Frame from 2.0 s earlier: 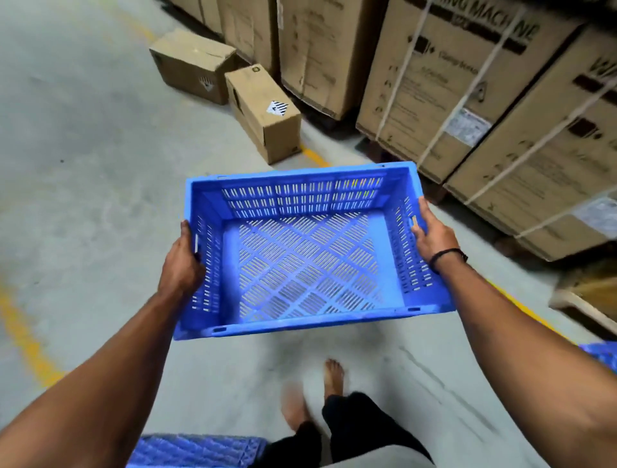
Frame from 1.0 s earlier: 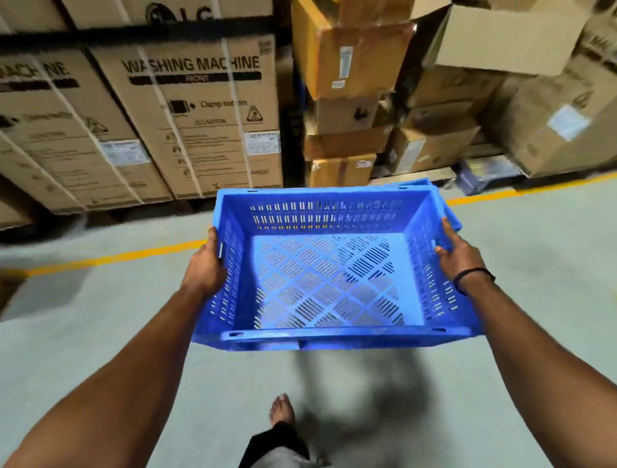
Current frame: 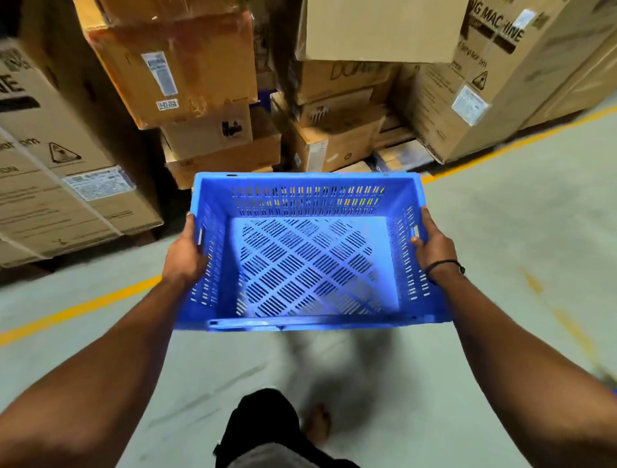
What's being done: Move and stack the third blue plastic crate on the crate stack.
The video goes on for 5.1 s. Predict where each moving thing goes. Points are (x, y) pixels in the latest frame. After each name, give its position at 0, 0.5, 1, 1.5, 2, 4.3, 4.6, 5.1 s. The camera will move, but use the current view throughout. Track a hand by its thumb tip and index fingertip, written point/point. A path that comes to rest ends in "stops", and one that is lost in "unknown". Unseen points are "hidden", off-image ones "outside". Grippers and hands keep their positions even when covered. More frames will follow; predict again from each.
blue plastic crate: (310, 253) (305, 230) (300, 240) (299, 237) (296, 234) (294, 233) (294, 232) (293, 228)
left hand: (199, 250)/(188, 212) (226, 236)/(213, 211) (233, 254)/(219, 234) (251, 241)/(227, 231) (248, 245)/(225, 229) (236, 255)/(219, 235) unknown
right hand: (416, 241)/(426, 209) (377, 200)/(380, 177) (360, 206)/(359, 186) (346, 208)/(347, 196) (344, 202)/(345, 187) (358, 197)/(354, 183) unknown

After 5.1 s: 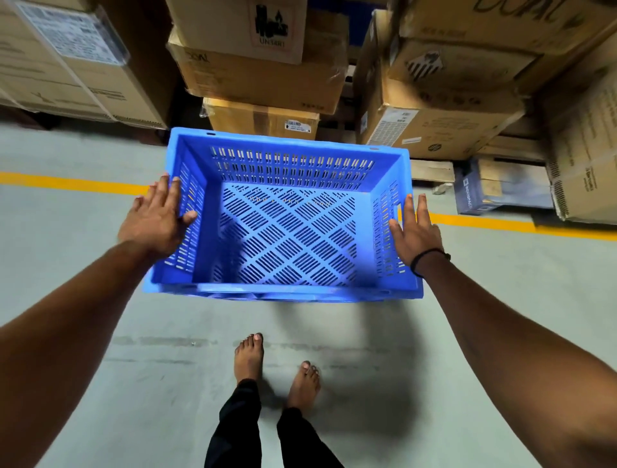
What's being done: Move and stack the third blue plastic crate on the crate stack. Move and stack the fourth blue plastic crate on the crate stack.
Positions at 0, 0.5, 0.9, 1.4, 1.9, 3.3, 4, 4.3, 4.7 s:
left hand: (189, 208)/(168, 177) (124, 282)/(99, 229) outside unknown
right hand: (392, 218)/(410, 194) (324, 226)/(339, 178) outside unknown

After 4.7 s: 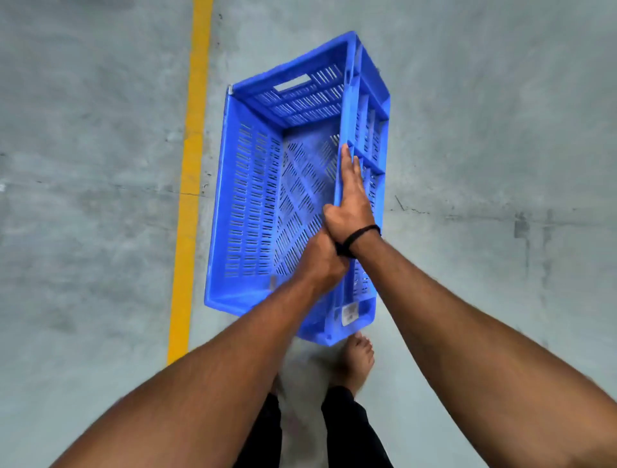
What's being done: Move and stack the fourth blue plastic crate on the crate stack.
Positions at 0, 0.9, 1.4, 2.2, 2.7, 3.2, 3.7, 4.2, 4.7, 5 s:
blue plastic crate: (299, 191) (329, 189) (334, 194) (335, 201) (331, 186) (332, 184) (330, 203) (342, 205) (399, 215) (479, 313)
left hand: (347, 247)/(344, 227) (301, 217)/(299, 182) (283, 219)/(288, 176) (294, 247)/(281, 234) (313, 244)/(303, 225) (239, 189)/(246, 145) (252, 184)/(240, 146) (249, 183)/(242, 141) (212, 105)/outside unknown
right hand: (332, 209)/(345, 145) (394, 207)/(412, 176) (424, 221)/(410, 189) (405, 287)/(405, 251) (428, 233)/(423, 196) (436, 227)/(461, 197) (434, 213)/(460, 183) (464, 215)/(486, 183) outside unknown

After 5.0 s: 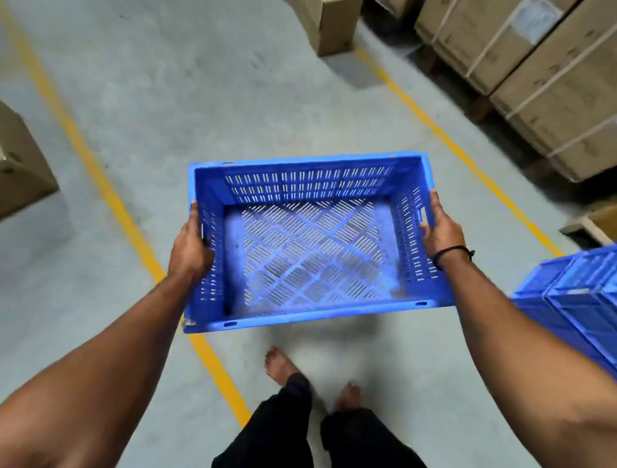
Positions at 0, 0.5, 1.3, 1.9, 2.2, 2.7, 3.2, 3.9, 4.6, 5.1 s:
blue plastic crate: (316, 245) (512, 334) outside outside outside outside outside outside outside outside
left hand: (204, 246)/(193, 200) (414, 270)/(438, 215) outside outside outside outside outside outside outside outside
right hand: (424, 225)/(435, 192) outside outside outside outside outside outside outside outside outside

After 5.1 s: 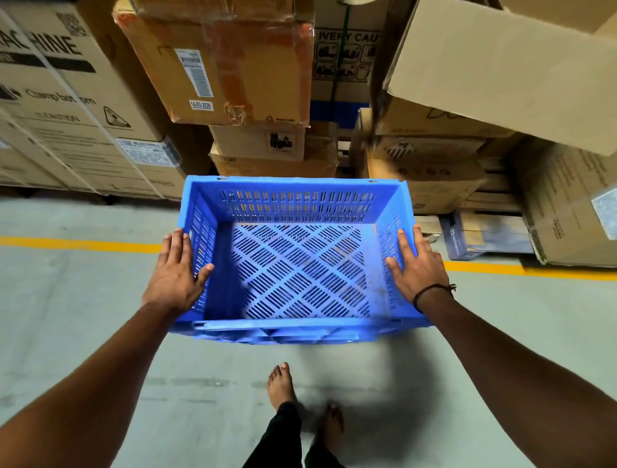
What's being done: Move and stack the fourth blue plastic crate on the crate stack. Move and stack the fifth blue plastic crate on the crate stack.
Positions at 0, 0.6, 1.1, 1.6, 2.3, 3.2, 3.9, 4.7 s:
left hand: (208, 264)/(182, 237) (272, 320)/(246, 274) outside/(332, 408) outside unknown
right hand: (390, 259)/(404, 234) (410, 303)/(423, 268) outside unknown

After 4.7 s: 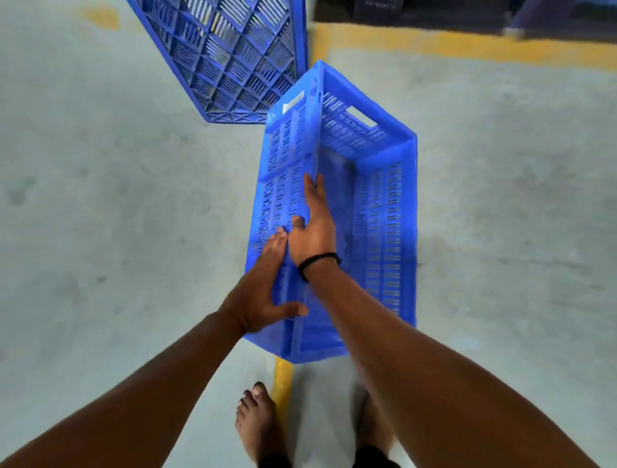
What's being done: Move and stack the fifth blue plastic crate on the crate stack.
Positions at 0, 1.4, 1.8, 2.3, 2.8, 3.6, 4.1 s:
blue plastic crate: (333, 217) (297, 228) (300, 226) (295, 225) (281, 234) (290, 245) (281, 238)
left hand: (309, 299)/(283, 231) (213, 260)/(212, 217) (225, 241)/(223, 205) (218, 216)/(227, 175) (201, 232)/(186, 203) (233, 306)/(220, 273) (181, 294)/(198, 253)
right hand: (300, 224)/(308, 176) (342, 274)/(330, 242) (325, 273)/(327, 243) (324, 273)/(325, 249) (329, 256)/(333, 226) (348, 233)/(346, 202) (396, 246)/(372, 211)

